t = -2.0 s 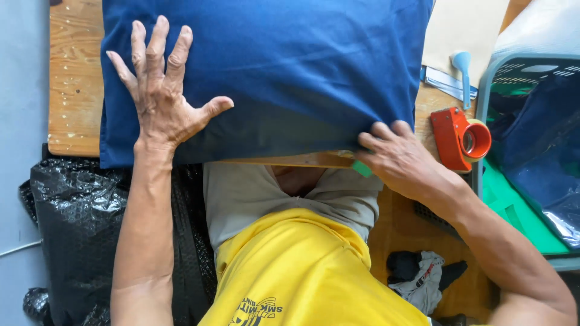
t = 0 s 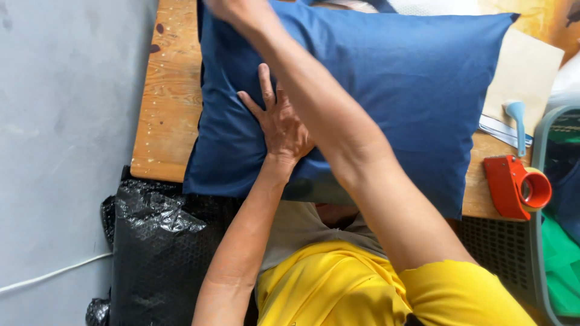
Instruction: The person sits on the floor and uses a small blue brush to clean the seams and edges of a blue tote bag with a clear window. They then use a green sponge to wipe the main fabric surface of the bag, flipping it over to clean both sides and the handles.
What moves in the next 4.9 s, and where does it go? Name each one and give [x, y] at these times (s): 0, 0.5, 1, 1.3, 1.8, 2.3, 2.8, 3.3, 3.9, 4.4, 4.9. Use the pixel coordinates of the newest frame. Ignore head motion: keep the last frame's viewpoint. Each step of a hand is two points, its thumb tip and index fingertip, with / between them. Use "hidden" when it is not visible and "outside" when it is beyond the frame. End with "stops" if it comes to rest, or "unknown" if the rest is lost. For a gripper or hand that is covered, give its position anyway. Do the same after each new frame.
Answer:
blue tote bag: [349, 104] [335, 109] [341, 118] [341, 115] [347, 117] [346, 113] [344, 110] [358, 108] [349, 115] [358, 119] [354, 114]
green sponge block: hidden hidden hidden [461, 173] [515, 96] [487, 91] stops
small light blue brush: [517, 121] [517, 121] [517, 121] [517, 121] [517, 121] [517, 121] [517, 121] [517, 121] [517, 121] [515, 113] [452, 110]
left hand: [327, 110]/[308, 75] [334, 102]/[301, 61] [335, 98]/[303, 58] [338, 96]/[303, 54] [339, 95]/[304, 51] [337, 93]/[303, 50] [295, 163]/[245, 147] [286, 62]/[278, 39] [300, 118]/[256, 96] [320, 200]/[272, 152] [320, 157]/[285, 125]

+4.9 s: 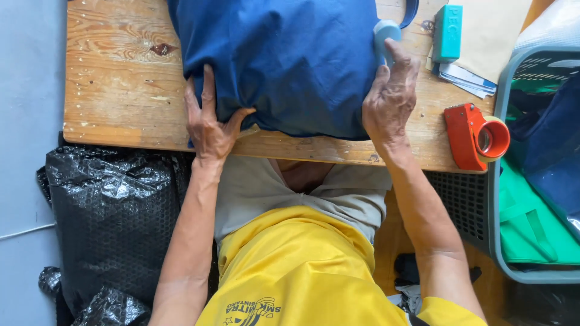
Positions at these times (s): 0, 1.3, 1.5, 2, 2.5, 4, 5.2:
blue tote bag: [281, 54] [288, 70] [288, 72] [286, 77] [287, 81] [281, 89] [283, 91]
small light blue brush: [386, 43] [123, 249] [105, 238] [134, 222] [158, 199] [240, 179] [328, 160]
left hand: [254, 109]/[206, 71] [187, 164]/[191, 165] [188, 165]/[192, 163] [196, 164]/[206, 165] [202, 163]/[208, 166] [252, 150]/[256, 159] [286, 147]/[295, 151]
right hand: [395, 64]/[399, 39] [235, 175]/[218, 163] [205, 179]/[187, 176] [234, 179]/[207, 177] [242, 171]/[218, 169] [289, 171]/[278, 160] [328, 168]/[326, 155]

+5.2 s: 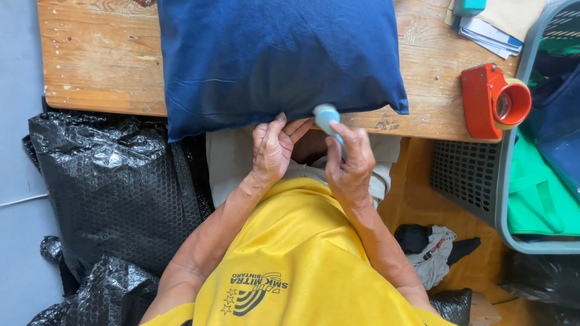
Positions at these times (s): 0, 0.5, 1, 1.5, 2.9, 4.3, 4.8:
blue tote bag: [281, 50] [283, 48] [281, 46] [283, 47] [277, 41] [212, 17] outside
small light blue brush: [330, 123] [357, 112] [360, 124] [383, 111] [381, 106] outside outside
left hand: [285, 115]/[294, 119] [312, 109]/[325, 113] [316, 112]/[328, 117] [352, 104]/[364, 107] [324, 107]/[338, 109] [183, 73]/[128, 62] [129, 23]/outside
right hand: [329, 138]/[328, 124] [359, 128]/[358, 111] [364, 134]/[362, 118] [386, 123]/[383, 106] [376, 122]/[381, 107] outside outside

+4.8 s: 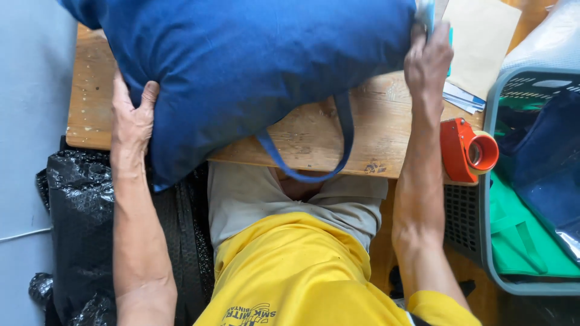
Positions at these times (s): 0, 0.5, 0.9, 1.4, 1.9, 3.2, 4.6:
blue tote bag: [254, 59] [306, 56] [296, 58] [292, 61] [294, 65] [292, 78] [290, 92]
small light blue brush: [426, 16] [440, 86] [445, 109] [308, 122] [258, 92] [261, 173] [296, 189]
left hand: [157, 80]/[128, 57] [179, 11]/outside [217, 95]/[206, 102] [257, 102]/[246, 103] [252, 115]/[243, 112] [264, 179]/[260, 171] [269, 178]/[263, 177]
right hand: [420, 26]/[423, 33] [429, 94]/[435, 101] [433, 113]/[437, 110] [316, 132]/[318, 120] [266, 103]/[268, 91] [268, 171]/[273, 168] [301, 198]/[303, 188]

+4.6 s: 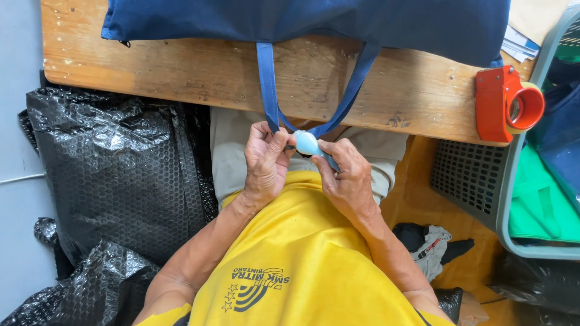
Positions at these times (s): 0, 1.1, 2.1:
blue tote bag: [313, 20] [303, 10] [310, 0]
small light blue brush: [310, 145] [349, 86] [358, 82]
left hand: [280, 132]/[272, 130] [303, 145]/[300, 129] [284, 142]/[269, 121]
right hand: [315, 155]/[319, 144] [357, 100]/[360, 89] [351, 104]/[353, 92]

